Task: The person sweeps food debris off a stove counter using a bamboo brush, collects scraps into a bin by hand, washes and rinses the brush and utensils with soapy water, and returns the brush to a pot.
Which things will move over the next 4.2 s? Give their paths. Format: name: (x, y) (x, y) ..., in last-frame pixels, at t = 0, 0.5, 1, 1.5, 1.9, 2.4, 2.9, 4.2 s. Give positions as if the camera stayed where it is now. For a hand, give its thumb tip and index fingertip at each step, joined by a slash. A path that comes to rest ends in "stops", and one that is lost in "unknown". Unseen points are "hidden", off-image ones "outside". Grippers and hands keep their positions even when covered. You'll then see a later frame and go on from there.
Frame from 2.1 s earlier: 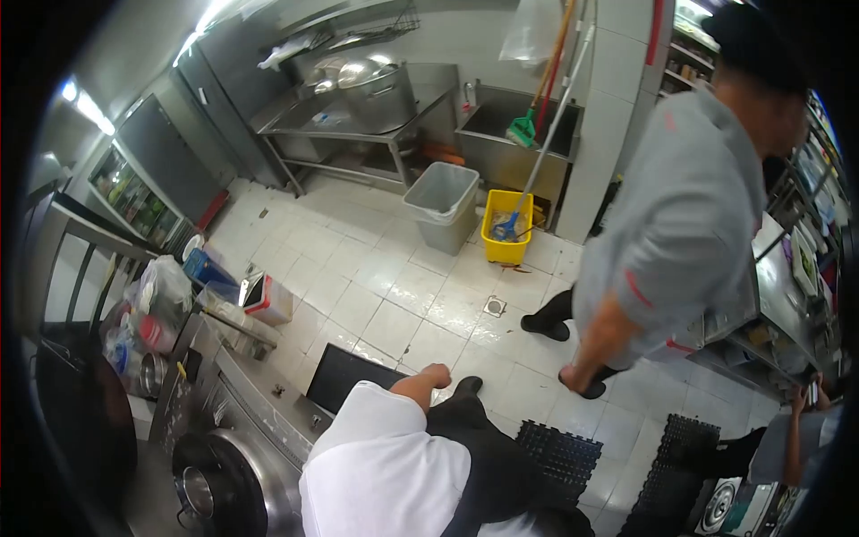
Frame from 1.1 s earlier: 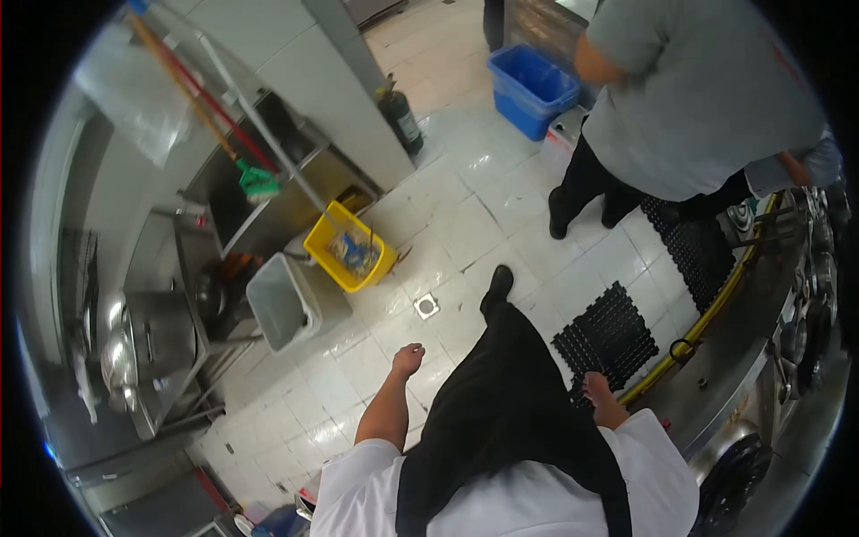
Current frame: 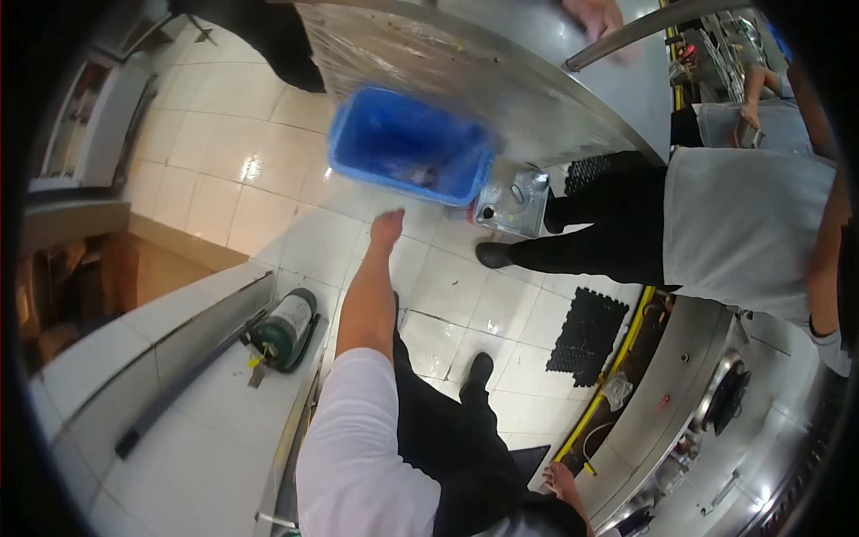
blue plastic bin: (409, 148) (387, 177) (422, 317) (605, 389) (656, 363) (658, 296) (686, 293) (672, 312)
left hand: (401, 209)/(400, 218) (374, 203)/(379, 200) (427, 348)/(424, 343) (597, 411)/(594, 409) (652, 380)/(649, 378) (659, 306)/(654, 308) (691, 300)/(684, 300) (656, 329)/(654, 335)
right hand: (552, 464)/(547, 465) (520, 492)/(515, 489) (489, 514)/(484, 511) (580, 469)/(576, 467) (654, 459)/(660, 459) (689, 412)/(699, 413) (693, 408)/(700, 411) (693, 404)/(700, 409)

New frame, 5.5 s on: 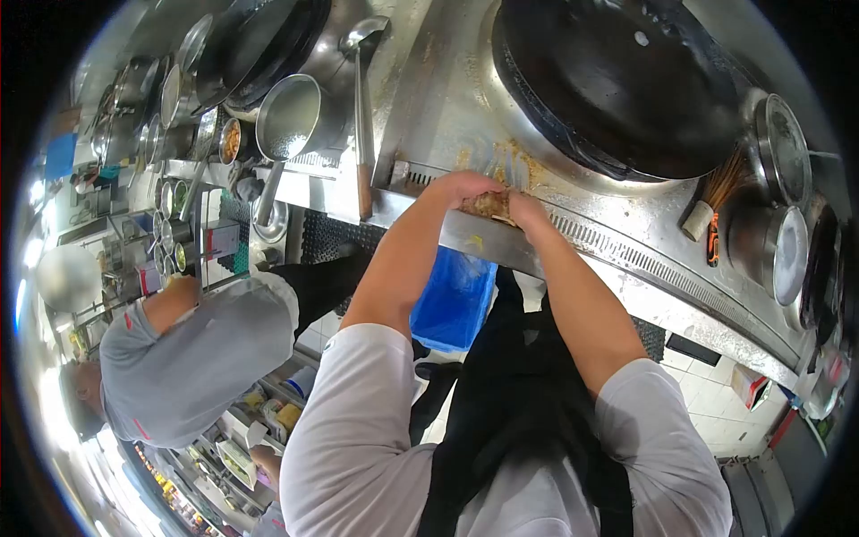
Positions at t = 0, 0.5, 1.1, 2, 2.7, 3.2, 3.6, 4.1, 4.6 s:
clump of food scraps: (489, 204) (477, 199) (478, 232) (479, 283) hidden hidden hidden hidden hidden
small clump of food scraps: hidden hidden (511, 186) (498, 207) (489, 219) (479, 215) (479, 216) (487, 214) (490, 215)
left hand: (501, 191)/(500, 199) (485, 175)/(492, 178) (430, 295)/(432, 288) (457, 198)/(454, 194) (468, 187)/(452, 183) (433, 179)/(416, 173) (471, 193)/(458, 184) (475, 223)/(470, 183) (485, 190)/(479, 193)
right hand: (512, 194)/(511, 202) (503, 184)/(496, 182) (432, 297)/(434, 289) (497, 176)/(495, 169) (524, 214)/(532, 216) (533, 213)/(538, 214) (508, 207)/(509, 205) (523, 226)/(527, 218) (517, 197)/(517, 200)

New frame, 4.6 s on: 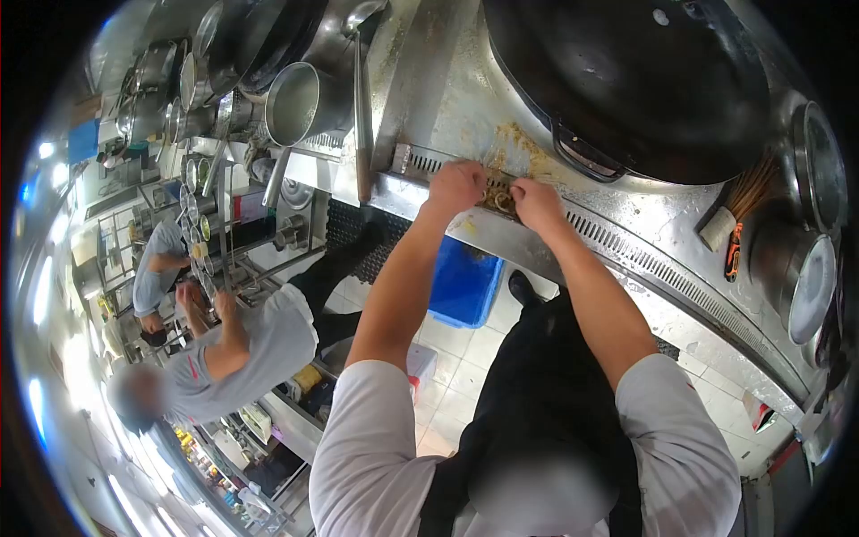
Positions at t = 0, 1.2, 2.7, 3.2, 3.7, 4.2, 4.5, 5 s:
left hand: (481, 177)/(477, 179) (513, 184)/(504, 187) (510, 186)/(514, 184) (513, 210)/(499, 207) (648, 268)/(641, 262) unknown
right hand: (514, 186)/(515, 188) (522, 185)/(508, 188) (522, 198)/(518, 187) (525, 210)/(519, 204) (692, 328)/(687, 316) (793, 358)/(789, 349) (818, 333)/(816, 323) (805, 298)/(802, 292)

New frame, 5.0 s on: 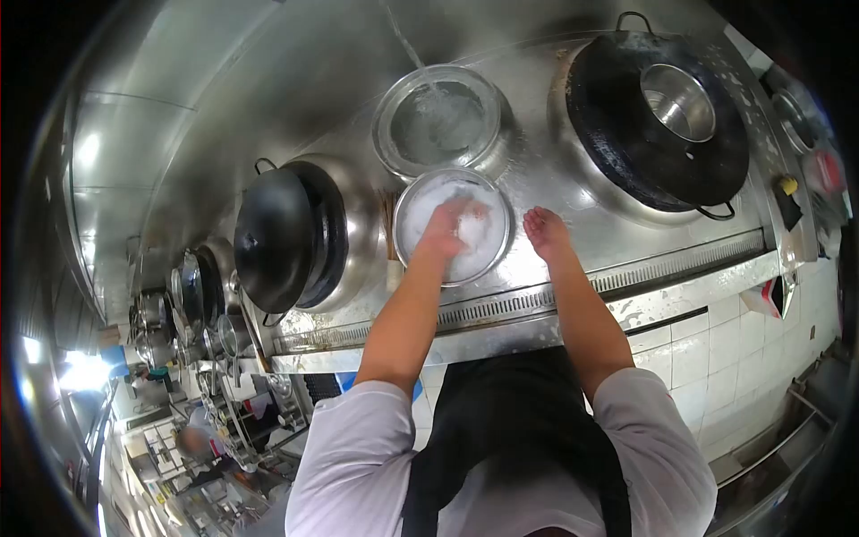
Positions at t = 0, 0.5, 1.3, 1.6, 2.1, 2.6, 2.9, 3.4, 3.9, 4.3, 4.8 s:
steel water cup: hidden hidden hidden hidden (444, 125) (362, 96) (365, 88) (420, 114) (386, 113) (351, 92) (433, 109)
left hand: (469, 204)/(476, 206) (478, 184)/(478, 182) (457, 141)/(457, 115) (444, 163)/(454, 144) (418, 119)/(421, 119) (341, 105)/(354, 106) (341, 97)/(355, 98) (442, 136)/(441, 134) (373, 108)/(377, 117) (333, 102)/(350, 104) (427, 138)/(422, 132)
right hand: (542, 208)/(537, 207) (532, 190)/(533, 187) (508, 171)/(506, 169) (482, 185)/(485, 176) (489, 182)/(495, 175) (490, 184)/(499, 175) stops

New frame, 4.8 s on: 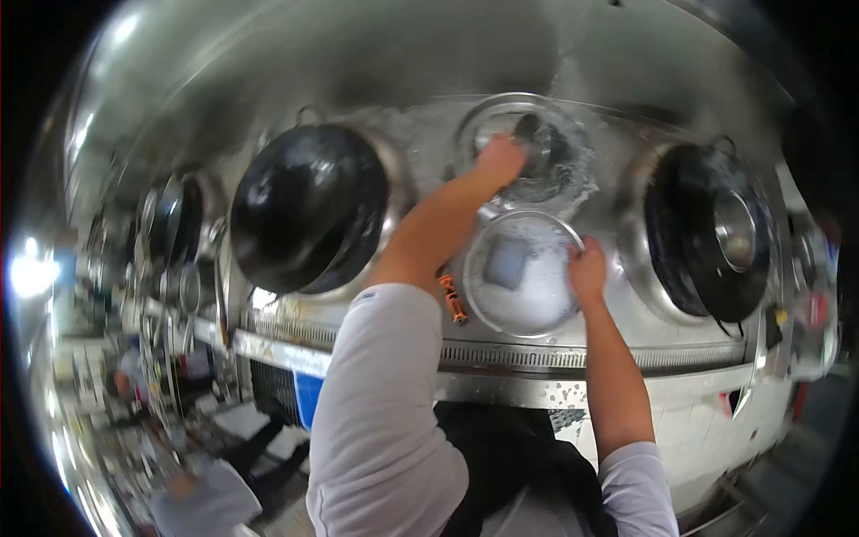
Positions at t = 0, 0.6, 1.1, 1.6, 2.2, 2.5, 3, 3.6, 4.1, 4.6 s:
steel water cup: (534, 142) (541, 148) (573, 80) (541, 168) (603, 108) (544, 111) (554, 153) (652, 243) (606, 158) (517, 153)
left hand: (516, 168)/(511, 159) (565, 147)/(551, 130) (599, 123)/(594, 118) (546, 185)/(540, 174) (609, 152)/(609, 141) (570, 151)/(564, 145) (550, 180)/(543, 169) (632, 256)/(640, 237) (603, 193)/(598, 174) (531, 181)/(529, 176)
right hand: (571, 247)/(580, 242) (571, 250)/(576, 240) (574, 252)/(579, 240) (577, 256)/(582, 244) (579, 256)/(580, 242) (584, 251)/(583, 242) (573, 256)/(579, 240) (605, 247)/(604, 243) (626, 317)/(641, 315) (590, 258)/(592, 254)

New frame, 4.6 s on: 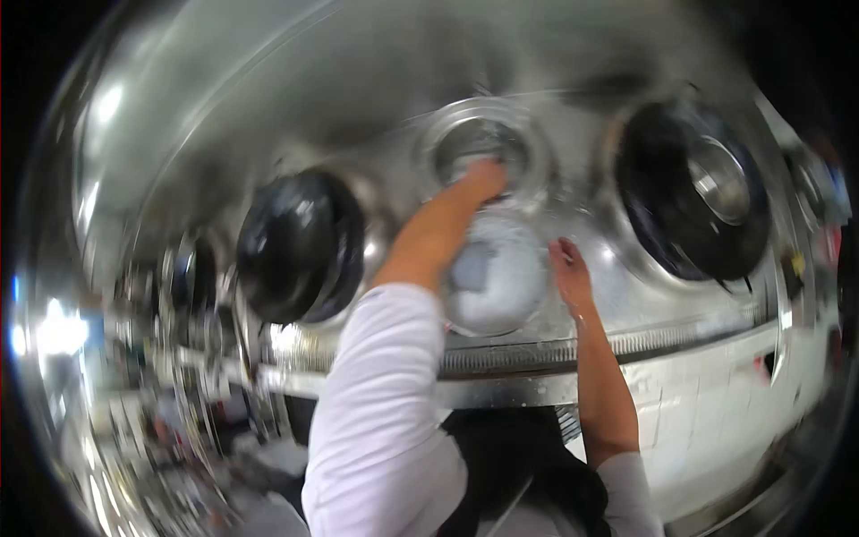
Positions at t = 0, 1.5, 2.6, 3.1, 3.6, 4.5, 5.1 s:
steel basin of soapy water: (491, 274) (495, 274) (493, 281) (399, 336) (378, 338) stops
bamboo wok brush: hidden hidden (585, 265) (569, 281) (532, 282) (533, 243) (535, 246)
grey scouring pad: (470, 267) (470, 267) (470, 267) (470, 267) (366, 325) (523, 300) (525, 303)
left hand: (495, 183)/(493, 178) (472, 187)/(461, 163) (539, 325)/(521, 316) (446, 366)/(436, 358) (385, 327)/(365, 313) (540, 315)/(524, 299) (554, 335)/(528, 309)
right hand: (553, 245)/(561, 241) (546, 297)/(570, 282) (587, 300)/(587, 291) (571, 299)/(568, 316) (532, 295)/(526, 308) (540, 274)/(522, 277) (534, 270)/(525, 273)

